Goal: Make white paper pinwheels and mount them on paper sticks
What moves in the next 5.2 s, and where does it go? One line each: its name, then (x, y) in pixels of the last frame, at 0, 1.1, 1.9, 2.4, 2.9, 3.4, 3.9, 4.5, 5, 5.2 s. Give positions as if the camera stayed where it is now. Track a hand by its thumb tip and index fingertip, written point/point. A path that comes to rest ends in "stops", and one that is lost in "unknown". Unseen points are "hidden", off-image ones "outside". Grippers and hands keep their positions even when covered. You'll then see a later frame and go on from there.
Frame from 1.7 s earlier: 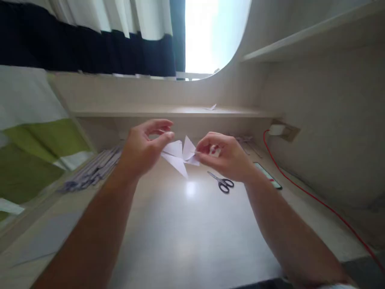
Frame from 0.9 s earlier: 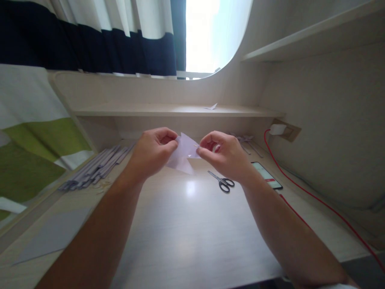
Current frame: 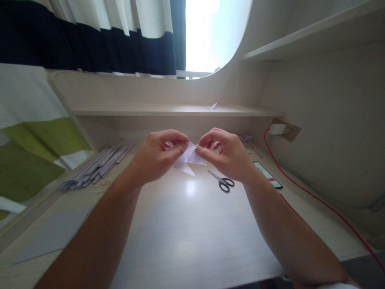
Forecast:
white paper pinwheel: (188, 157) (188, 159) (184, 168) (185, 167) (187, 162) (187, 159) stops
left hand: (189, 145)/(192, 147) (190, 148)/(193, 151) (190, 156)/(193, 161) (191, 154)/(190, 156) (184, 151)/(186, 151) (186, 152)/(189, 153) (187, 151)/(189, 153) stops
right hand: (199, 149)/(199, 150) (198, 151)/(198, 153) (194, 160)/(194, 159) (193, 157)/(191, 158) (193, 153)/(192, 154) (194, 153)/(192, 153) (196, 153)/(196, 153) (195, 154)/(191, 148) (195, 154)/(191, 152) (195, 153)/(193, 154)

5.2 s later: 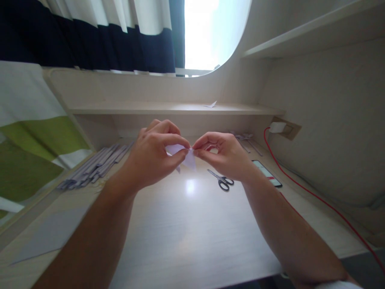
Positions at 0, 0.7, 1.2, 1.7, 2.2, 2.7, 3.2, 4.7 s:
white paper pinwheel: (186, 157) (186, 156) (187, 158) (188, 144) (189, 142) (192, 143) stops
left hand: (187, 150)/(191, 149) (188, 153)/(191, 149) (189, 155)/(193, 150) (176, 131)/(174, 130) (181, 135)/(182, 127) (183, 142)/(189, 138) (187, 141)/(194, 138) (184, 141)/(193, 135)
right hand: (194, 152)/(192, 152) (196, 153)/(186, 151) (199, 155)/(187, 155) (202, 144)/(194, 142) (204, 142)/(198, 138) (203, 143)/(196, 139) (204, 143)/(196, 139) (202, 144)/(193, 142)

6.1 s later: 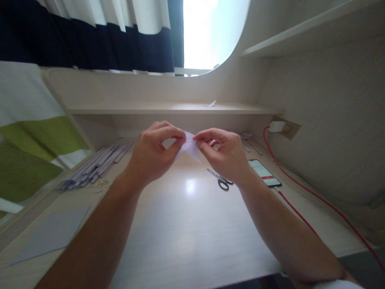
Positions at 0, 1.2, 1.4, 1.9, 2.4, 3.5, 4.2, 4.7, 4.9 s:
white paper pinwheel: (189, 145) (189, 149) (188, 150) (188, 150) (188, 154) stops
left hand: (182, 139)/(188, 141) (186, 143)/(192, 143) (188, 144)/(185, 143) (186, 144)/(181, 144) (188, 149)/(189, 146) (184, 150)/(188, 149) stops

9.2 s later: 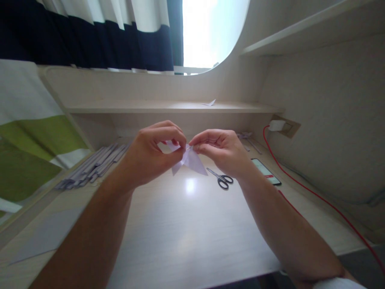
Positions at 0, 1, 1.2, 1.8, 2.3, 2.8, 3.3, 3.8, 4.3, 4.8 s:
white paper pinwheel: (189, 157) (188, 157) (187, 156) (187, 154) (188, 153) (188, 153) (189, 150) (189, 147) (190, 149) (192, 169)
left hand: (183, 150)/(188, 150) (184, 150)/(188, 150) (182, 149)/(185, 148) (183, 149)/(185, 149) (183, 148)/(186, 149) (183, 147)/(186, 149) (184, 144)/(187, 147) (187, 143)/(191, 145) (186, 146)/(192, 148) (187, 164)/(191, 161)
right hand: (193, 147)/(188, 146) (193, 147)/(189, 146) (193, 148)/(190, 147) (193, 149)/(190, 148) (194, 147)/(190, 148) (194, 147)/(190, 148) (187, 146)/(187, 143) (186, 148)/(190, 143) (191, 146)/(191, 145) (197, 167)/(197, 166)

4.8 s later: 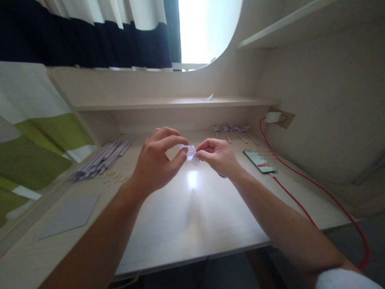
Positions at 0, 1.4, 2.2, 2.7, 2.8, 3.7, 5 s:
white paper pinwheel: (191, 153) (186, 180) (186, 182) (186, 181) (187, 181) (189, 176) (189, 177)
left hand: (186, 148)/(189, 146) (189, 187)/(191, 191) (189, 186)/(191, 192) (190, 188)/(187, 191) (189, 187)/(189, 189) (190, 180)/(189, 186) (188, 180)/(190, 187)
right hand: (196, 153)/(196, 153) (193, 181)/(189, 183) (196, 184)/(190, 185) (196, 185)/(191, 185) (195, 184)/(191, 185) (197, 179)/(191, 180) (191, 182)/(194, 181)

